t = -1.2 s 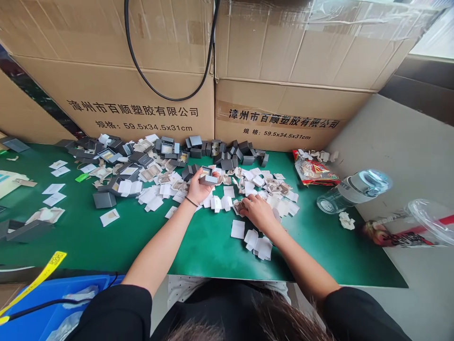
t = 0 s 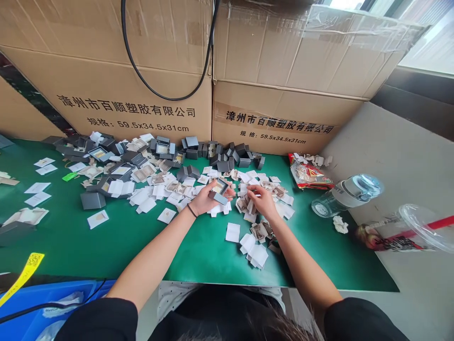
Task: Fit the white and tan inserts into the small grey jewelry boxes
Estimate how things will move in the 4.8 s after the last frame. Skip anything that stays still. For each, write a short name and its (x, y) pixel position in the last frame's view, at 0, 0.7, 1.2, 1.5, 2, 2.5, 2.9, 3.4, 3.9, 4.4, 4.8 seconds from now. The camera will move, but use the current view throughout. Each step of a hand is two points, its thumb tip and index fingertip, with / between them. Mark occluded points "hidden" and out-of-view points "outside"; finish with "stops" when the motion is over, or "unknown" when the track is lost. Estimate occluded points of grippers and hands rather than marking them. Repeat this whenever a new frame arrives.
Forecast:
small grey jewelry box: (219, 192) (214, 187) (210, 180) (208, 179) (209, 180) (210, 179) (213, 179) (219, 187) (224, 187) (223, 184) (220, 184)
white and tan folded insert: hidden hidden hidden hidden (283, 219) (282, 215) (284, 210) (225, 181) (227, 182) (225, 180) (222, 178)
left hand: (215, 180)/(229, 182) (212, 177)/(223, 178) (207, 172)/(219, 172) (207, 172)/(218, 173) (209, 173)/(219, 173) (209, 173)/(219, 172) (210, 173)/(222, 172) (216, 176)/(224, 173) (222, 179)/(225, 176) (225, 185)/(227, 175) (222, 184)/(226, 176)
right hand: (251, 190)/(248, 189) (266, 183)/(262, 184) (281, 186)/(279, 183) (270, 195)/(268, 193) (283, 186)/(278, 187) (281, 220)/(280, 215) (288, 208)/(289, 210) (229, 182)/(229, 184) (235, 183)/(231, 183) (230, 184)/(227, 186) (272, 184)/(269, 180)

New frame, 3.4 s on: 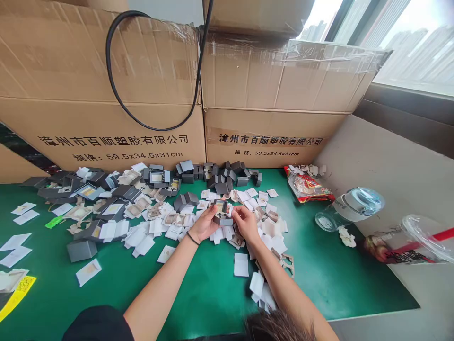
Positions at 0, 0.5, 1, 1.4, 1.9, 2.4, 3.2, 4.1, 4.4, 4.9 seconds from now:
small grey jewelry box: (223, 214) (228, 213) (226, 211) (223, 210) (222, 211) (223, 212) (228, 215) (233, 216) stops
white and tan folded insert: (228, 209) (231, 209) (228, 207) (225, 205) (224, 205) (225, 207) (228, 212) (235, 216) (231, 218) (231, 218)
left hand: (219, 204)/(225, 198) (224, 206)/(227, 201) (229, 211)/(229, 200) (225, 211)/(228, 200) (225, 210)/(226, 199) (225, 212)/(227, 201) (224, 206)/(232, 203) (228, 210)/(232, 202) stops
right hand: (232, 208)/(232, 210) (238, 209)/(234, 208) (234, 210)/(230, 211) (277, 207)/(273, 202) (284, 218)/(287, 220) (302, 183)/(304, 183) (240, 211)/(237, 212) (243, 214)/(235, 211) (240, 215)/(232, 213) (240, 214)/(231, 214)

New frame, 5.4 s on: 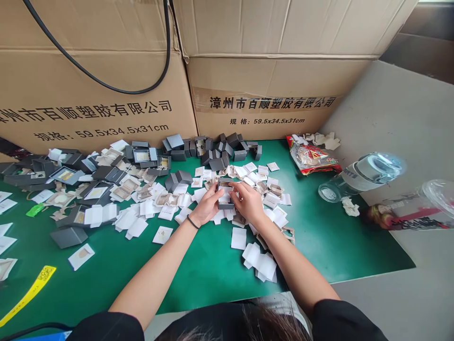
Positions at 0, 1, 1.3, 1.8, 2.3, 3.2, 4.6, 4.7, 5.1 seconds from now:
left hand: (224, 189)/(227, 180) (221, 186)/(225, 179) (220, 185)/(227, 180) (222, 186)/(227, 180) (215, 185)/(225, 182) stops
right hand: (232, 191)/(229, 186) (225, 200)/(225, 199) (228, 195)/(226, 192) (228, 196)/(225, 191) (229, 198)/(230, 197) (228, 199)/(231, 199) (268, 183)/(266, 182) (268, 184)/(263, 180) (267, 178)/(263, 178)

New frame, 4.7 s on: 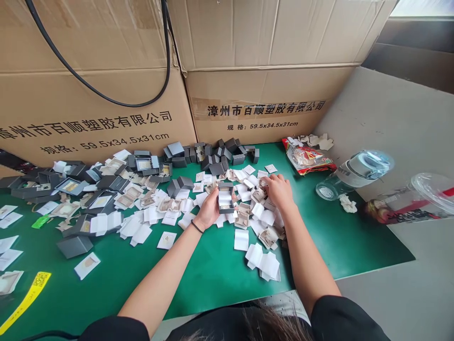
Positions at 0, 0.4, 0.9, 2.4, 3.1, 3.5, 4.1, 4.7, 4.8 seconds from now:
white and tan folded insert: hidden hidden hidden hidden hidden hidden (244, 203) (252, 193) (252, 189)
left hand: (218, 187)/(231, 185) (218, 188)/(230, 185) (218, 187)/(229, 184) (224, 193)/(228, 184) (228, 197)/(232, 187) (230, 196)/(232, 187) (227, 193)/(232, 189) (222, 190)/(231, 187) (219, 189)/(229, 187)
right hand: (267, 185)/(262, 181) (266, 180)/(262, 180) (251, 184)/(247, 173) (236, 191)/(231, 192) (237, 190)/(236, 184) (234, 191)/(232, 188) (245, 208)/(247, 207) (249, 191)/(247, 191) (250, 187)/(249, 187)

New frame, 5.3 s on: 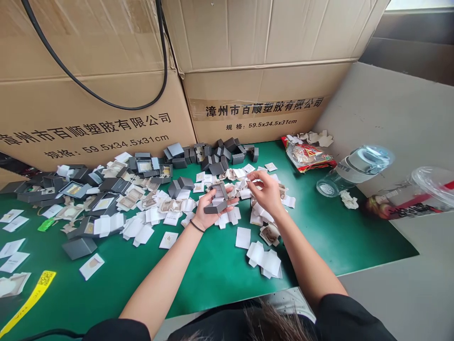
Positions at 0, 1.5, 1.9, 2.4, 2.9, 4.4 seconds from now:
white and tan folded insert: (250, 184) (232, 192) (231, 193) (231, 192) (229, 193) (235, 189)
left hand: (217, 189)/(230, 188) (212, 188)/(220, 186) (213, 189)/(221, 187) (213, 188)/(221, 188) (212, 188)/(220, 187) (218, 190)/(225, 185)
right hand: (249, 182)/(249, 182) (238, 199)/(241, 195) (236, 200)/(238, 196) (234, 201)/(236, 195) (232, 203)/(228, 185) (235, 197)/(234, 186)

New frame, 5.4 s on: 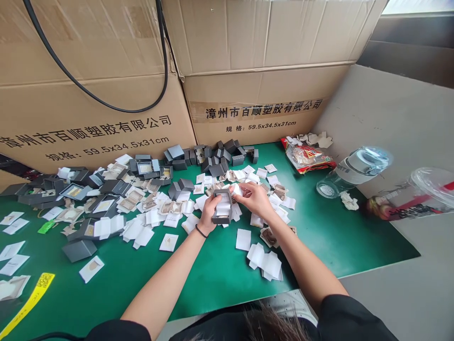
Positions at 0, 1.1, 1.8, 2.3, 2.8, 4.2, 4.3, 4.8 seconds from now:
small grey jewelry box: (222, 207) (222, 206) (219, 208) (222, 209) (221, 208) (222, 201) (222, 201) (217, 198)
white and tan folded insert: (236, 189) (236, 189) (236, 190) (238, 189) (237, 189) (242, 185) (240, 187) (224, 192)
left hand: (221, 195)/(225, 191) (222, 196)/(226, 188) (220, 194)/(230, 190) (224, 198)/(231, 190) (222, 196)/(230, 191) (222, 193)/(223, 185) (220, 192)/(219, 183) (217, 194)/(218, 191)
right hand: (234, 195)/(236, 188) (235, 196)/(235, 185) (236, 197)/(234, 185) (238, 195)/(236, 183) (239, 195)/(234, 181) (242, 186)/(243, 183) (240, 188)/(241, 184) (228, 204)/(227, 195)

